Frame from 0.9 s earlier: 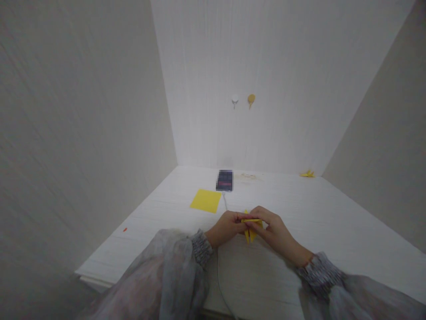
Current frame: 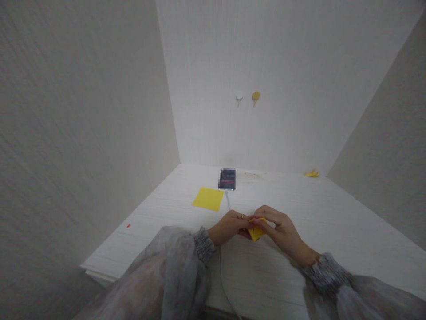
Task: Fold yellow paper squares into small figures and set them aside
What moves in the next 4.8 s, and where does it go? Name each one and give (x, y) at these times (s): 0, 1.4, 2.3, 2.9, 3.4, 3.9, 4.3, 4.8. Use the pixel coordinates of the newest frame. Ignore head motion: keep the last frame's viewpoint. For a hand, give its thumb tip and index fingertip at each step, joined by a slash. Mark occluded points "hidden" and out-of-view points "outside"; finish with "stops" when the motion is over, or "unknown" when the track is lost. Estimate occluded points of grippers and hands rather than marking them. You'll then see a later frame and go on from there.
folded yellow paper figure: (256, 229) (258, 226) (250, 211) (247, 213) (248, 219) (248, 223) (248, 216) (249, 219)
left hand: (257, 225)/(260, 229) (259, 223)/(261, 229) (248, 207)/(249, 199) (248, 209)/(251, 209) (249, 221)/(250, 213) (251, 221)/(255, 218) (252, 214)/(254, 215) (254, 218)/(256, 221)
right hand: (257, 220)/(250, 222) (255, 219)/(251, 216) (257, 211)/(254, 208) (254, 217)/(249, 216) (255, 221)/(257, 228) (253, 221)/(252, 222) (258, 218)/(250, 214) (254, 219)/(252, 216)

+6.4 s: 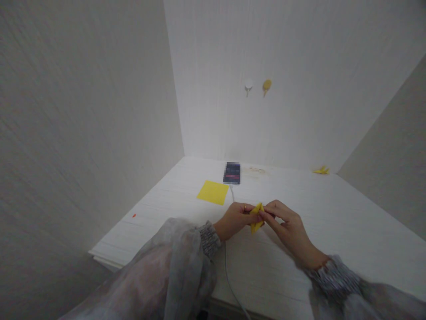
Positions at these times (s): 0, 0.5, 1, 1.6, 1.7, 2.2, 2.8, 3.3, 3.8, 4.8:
left hand: (265, 217)/(266, 218) (266, 223)/(266, 224) (265, 225)/(266, 227) (263, 225)/(262, 228) (262, 226)/(262, 228) (263, 228)/(264, 228) (261, 217)/(256, 210) (260, 215)/(253, 208) (261, 217)/(255, 209) (257, 213)/(255, 206)
right hand: (262, 214)/(258, 214) (265, 214)/(259, 211) (266, 213)/(258, 209) (266, 212)/(263, 215) (268, 209)/(264, 213) (265, 212)/(261, 217) (261, 213)/(259, 212) (263, 216)/(255, 214) (265, 216)/(258, 215) (269, 213)/(268, 216)

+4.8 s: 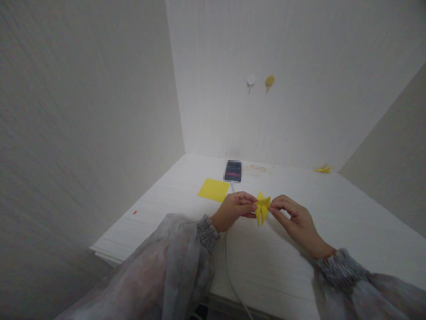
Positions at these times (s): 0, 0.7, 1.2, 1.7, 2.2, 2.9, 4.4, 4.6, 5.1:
right hand: (271, 209)/(270, 212) (271, 212)/(267, 212) (268, 212)/(259, 207) (269, 206)/(267, 199) (265, 206)/(263, 210) (265, 213)/(262, 204) (266, 205)/(267, 207) (266, 205)/(269, 201) (265, 205)/(273, 198)

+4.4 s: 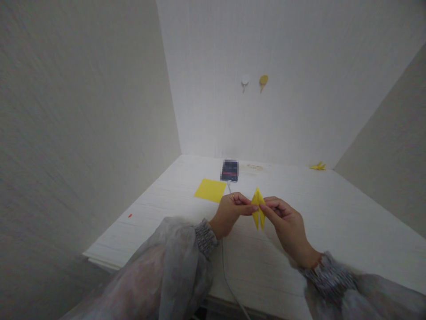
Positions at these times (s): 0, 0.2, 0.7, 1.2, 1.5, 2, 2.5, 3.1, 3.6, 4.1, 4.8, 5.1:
folded yellow paper figure: (258, 208) (258, 208) (256, 209) (254, 213) (253, 215) (251, 218) stops
left hand: (258, 208)/(249, 205) (259, 208)/(249, 201) (258, 211)/(251, 200) (258, 213)/(246, 202) (257, 217)/(246, 205) (256, 220)/(246, 207) (258, 222)/(248, 207) (258, 219)/(251, 207) (257, 218)/(246, 206) (255, 223)/(248, 224) (257, 217)/(244, 204) (256, 218)/(244, 205)
right hand: (262, 207)/(263, 208) (263, 206)/(265, 202) (261, 206)/(269, 199) (258, 206)/(258, 201) (262, 205)/(260, 207) (260, 207)/(257, 210) (259, 206)/(256, 209) (266, 207)/(260, 207) (263, 207)/(261, 210) (255, 214)/(253, 219) (257, 210)/(259, 214) (254, 212)/(255, 213)

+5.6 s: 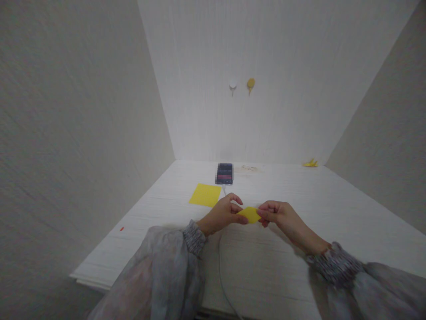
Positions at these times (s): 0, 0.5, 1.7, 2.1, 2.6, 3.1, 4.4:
folded yellow paper figure: (250, 215) (249, 222) (256, 222) (256, 223) (257, 223) hidden (244, 228)
left hand: (250, 222)/(241, 205) (251, 222)/(248, 215) (253, 239)/(261, 226) (253, 239)/(259, 227) (254, 241)/(260, 228) (250, 231)/(256, 229) (237, 226)/(247, 231)
right hand: (255, 211)/(258, 215) (253, 216)/(257, 221) (262, 245)/(253, 225) (264, 237)/(259, 224) (275, 225)/(269, 225) (251, 230)/(250, 233) (251, 231)/(248, 234)

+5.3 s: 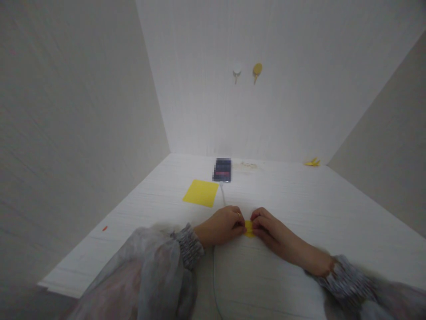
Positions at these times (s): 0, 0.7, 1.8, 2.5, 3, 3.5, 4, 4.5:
left hand: (246, 230)/(244, 231) (242, 229)/(244, 231) (242, 232)/(243, 223) (240, 229)/(247, 234) (244, 230)/(250, 233) (241, 232)/(245, 230) (243, 230)/(250, 229) (250, 231)/(253, 229)
right hand: (256, 228)/(254, 233) (255, 230)/(258, 234) (256, 233)/(258, 235) (257, 232)/(259, 235) (260, 235)/(247, 235) (263, 246)/(251, 243) (269, 244)/(253, 239) (268, 242)/(258, 237)

